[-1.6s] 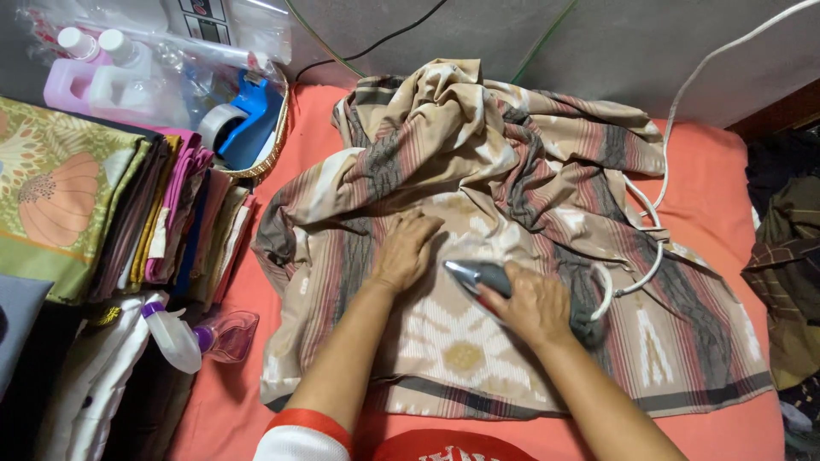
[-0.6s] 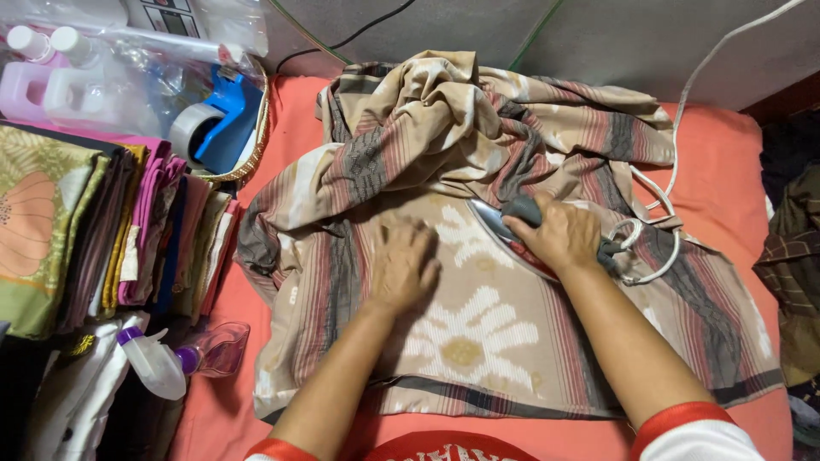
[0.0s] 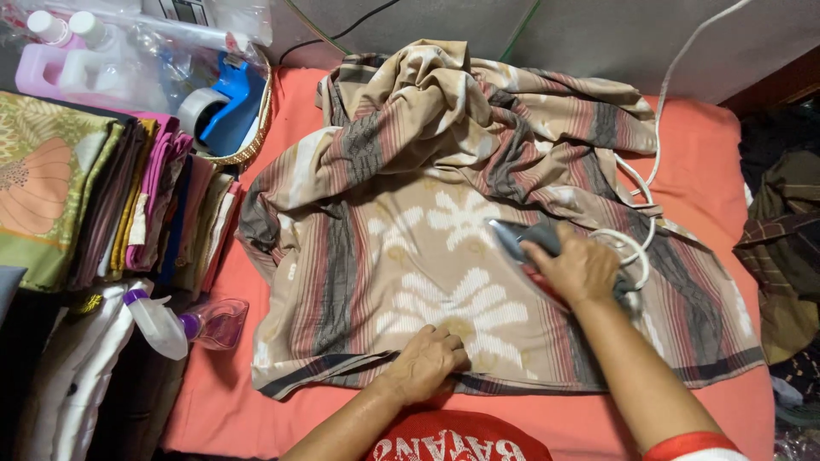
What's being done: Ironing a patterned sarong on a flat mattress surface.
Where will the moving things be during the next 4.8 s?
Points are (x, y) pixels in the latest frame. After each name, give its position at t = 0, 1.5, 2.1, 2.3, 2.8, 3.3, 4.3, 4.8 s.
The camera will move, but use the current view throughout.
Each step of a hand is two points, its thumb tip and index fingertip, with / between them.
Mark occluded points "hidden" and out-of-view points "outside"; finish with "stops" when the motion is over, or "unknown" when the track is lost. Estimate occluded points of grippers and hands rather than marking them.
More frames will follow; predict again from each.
grey electric iron: (553, 262) (464, 379) (427, 316) (415, 333) (419, 254) (436, 213) (373, 289) (374, 320)
beige striped patterned sarong: (480, 230) (473, 261) (472, 240) (472, 234) (458, 220) (458, 220) (458, 220) (454, 226)
left hand: (454, 385)/(460, 367) (330, 373)/(320, 359) (298, 316)/(288, 315) (292, 275)/(234, 266) (296, 264)/(270, 231) (329, 233)/(305, 207) (315, 333)/(295, 305) (291, 384)/(251, 386)
right hand: (524, 246)/(560, 239) (455, 409)/(460, 376) (399, 323)/(420, 304) (400, 358)/(407, 327) (389, 256)/(413, 238) (405, 209)/(431, 195) (351, 311)/(363, 278) (350, 340)/(363, 309)

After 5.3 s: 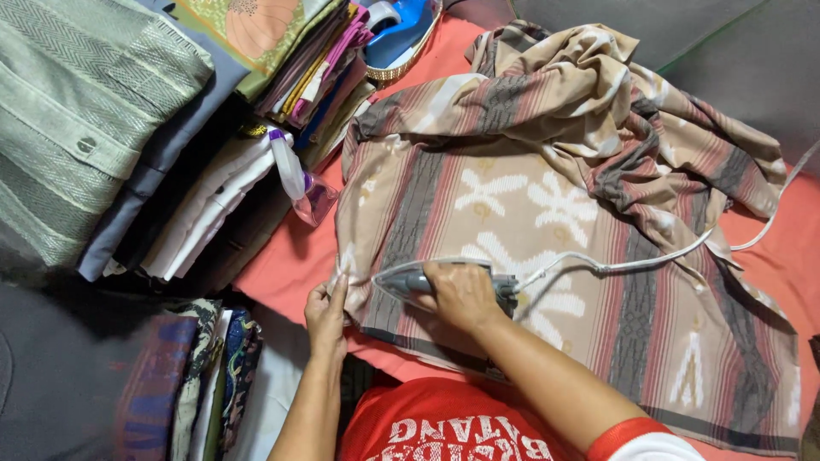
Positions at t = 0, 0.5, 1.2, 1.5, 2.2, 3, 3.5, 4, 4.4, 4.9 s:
grey electric iron: (442, 284) (454, 299) (537, 354) (602, 346) (686, 421) (761, 354) (749, 356) (777, 327) (751, 270) (704, 260)
beige striped patterned sarong: (551, 224) (545, 228) (554, 245) (554, 245) (554, 245) (554, 245) (535, 226) (558, 227) (545, 241) (545, 241)
left hand: (340, 283)/(331, 281) (350, 292)/(325, 283) (456, 311)/(453, 273) (477, 323)/(466, 280) (478, 321)/(467, 278) (593, 267)/(595, 252) (677, 201)/(667, 185) (676, 213)/(700, 194) (582, 249)/(576, 209) (562, 255)/(567, 220)
right hand: (415, 296)/(433, 276) (426, 303)/(447, 285) (507, 341)/(534, 328) (569, 321)/(603, 332) (650, 389)/(691, 402) (714, 317)/(751, 330) (693, 333)/(726, 348) (722, 300)/(755, 316) (703, 247)/(737, 256) (656, 238)/(686, 242)

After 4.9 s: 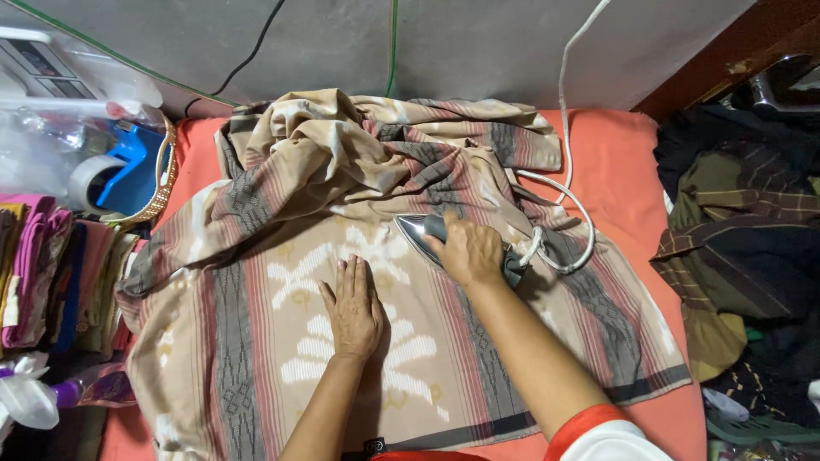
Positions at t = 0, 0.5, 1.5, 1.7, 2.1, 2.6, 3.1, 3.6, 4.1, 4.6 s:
grey electric iron: (455, 246) (577, 306) (473, 351) (475, 410) (588, 422) stops
beige striped patterned sarong: (391, 269) (391, 269) (391, 269) (391, 269) (382, 283) (384, 252) (378, 238) (387, 226) (394, 239) (395, 239)
left hand: (373, 292)/(358, 259) (379, 336)/(362, 303) (343, 408)/(338, 378) (347, 410)/(341, 380) (422, 447)/(407, 416) (408, 369)/(404, 362) (440, 391)/(436, 345) (389, 365)/(384, 357) (353, 365)/(345, 336) (261, 311)/(212, 323)
right hand: (424, 240)/(452, 228) (549, 300)/(586, 296) (437, 379)/(465, 356) (438, 443)/(464, 413) (556, 438)/(590, 429) (554, 456)/(579, 406) (616, 271)/(606, 258) (582, 295)/(575, 259) (476, 392)/(472, 392) (436, 270)/(441, 237)

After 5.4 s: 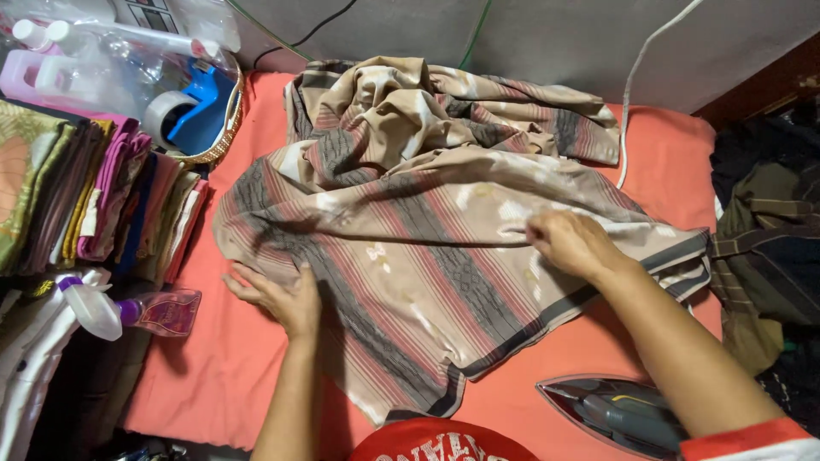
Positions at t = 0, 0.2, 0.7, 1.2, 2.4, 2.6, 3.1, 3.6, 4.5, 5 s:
grey electric iron: (621, 415) (621, 415) (622, 418) (586, 358) (465, 361) (458, 328) (415, 366) (405, 339) (440, 315) (469, 259)
beige striped patterned sarong: (436, 224) (436, 228) (442, 238) (439, 239) (431, 239) (433, 237) (427, 233) (425, 232) (432, 219) (419, 213)
left hand: (300, 263)/(230, 265) (409, 349)/(403, 327) (414, 414)/(419, 399) (441, 411)/(442, 408) (278, 357)/(268, 338) (280, 353)/(271, 334) (271, 311)/(275, 311) (262, 250)/(283, 250) (322, 163)/(287, 130) (278, 107)/(262, 69)
right hand: (537, 242)/(534, 238) (597, 313)/(588, 306) (583, 435)/(615, 405) (563, 345)/(601, 337) (427, 374)/(452, 345) (415, 339)/(444, 317) (368, 380)/(401, 357) (361, 353)/(385, 324) (390, 312)/(417, 294) (421, 241)/(453, 233)

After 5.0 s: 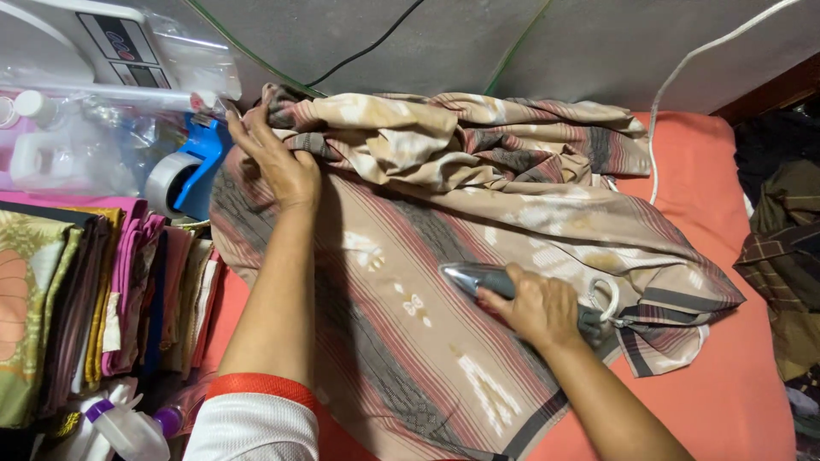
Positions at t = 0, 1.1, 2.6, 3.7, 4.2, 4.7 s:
grey electric iron: (519, 297) (409, 264) (519, 366) (599, 381) (584, 385) (595, 394)
beige striped patterned sarong: (455, 250) (446, 252) (457, 248) (470, 238) (488, 239) (467, 226)
left hand: (284, 152)/(263, 112) (302, 352)/(274, 333) (315, 343)/(303, 327) (622, 213)/(626, 196) (635, 232)/(631, 190) (621, 263)/(624, 222)
right hand: (477, 294)/(509, 278) (371, 266)/(401, 250) (474, 370)/(506, 347) (554, 383)/(575, 369) (549, 402)/(567, 378) (553, 404)/(567, 381)

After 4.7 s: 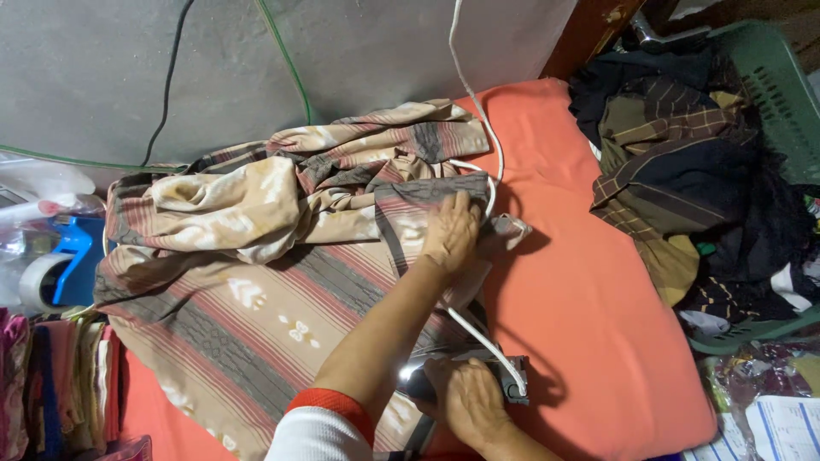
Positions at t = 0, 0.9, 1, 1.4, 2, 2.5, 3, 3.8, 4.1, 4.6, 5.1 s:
grey electric iron: (459, 380) (456, 377) (461, 376) (469, 364) (462, 314) (439, 398) (412, 425) (360, 460) outside (304, 445) (277, 396)
beige striped patterned sarong: (314, 262) (314, 258) (315, 254) (331, 257) (340, 275) (323, 291) (316, 311) (329, 295) (334, 284) (339, 288) (358, 278)
left hand: (477, 252)/(470, 214) (446, 263)/(434, 250) (470, 258)/(461, 247) (551, 264)/(556, 257) (380, 385)/(380, 349) outside outside outside/(232, 456) (226, 441)/(220, 441) (202, 413)/(174, 410) (199, 364)/(193, 364)
right hand: (421, 401)/(432, 375) (431, 405)/(439, 377) (422, 402)/(443, 380) (437, 365)/(443, 355) (426, 316)/(453, 293) (405, 429)/(425, 390) (393, 453)/(400, 419) outside/(344, 456) outside outside/(295, 440) (255, 409)/(267, 383)

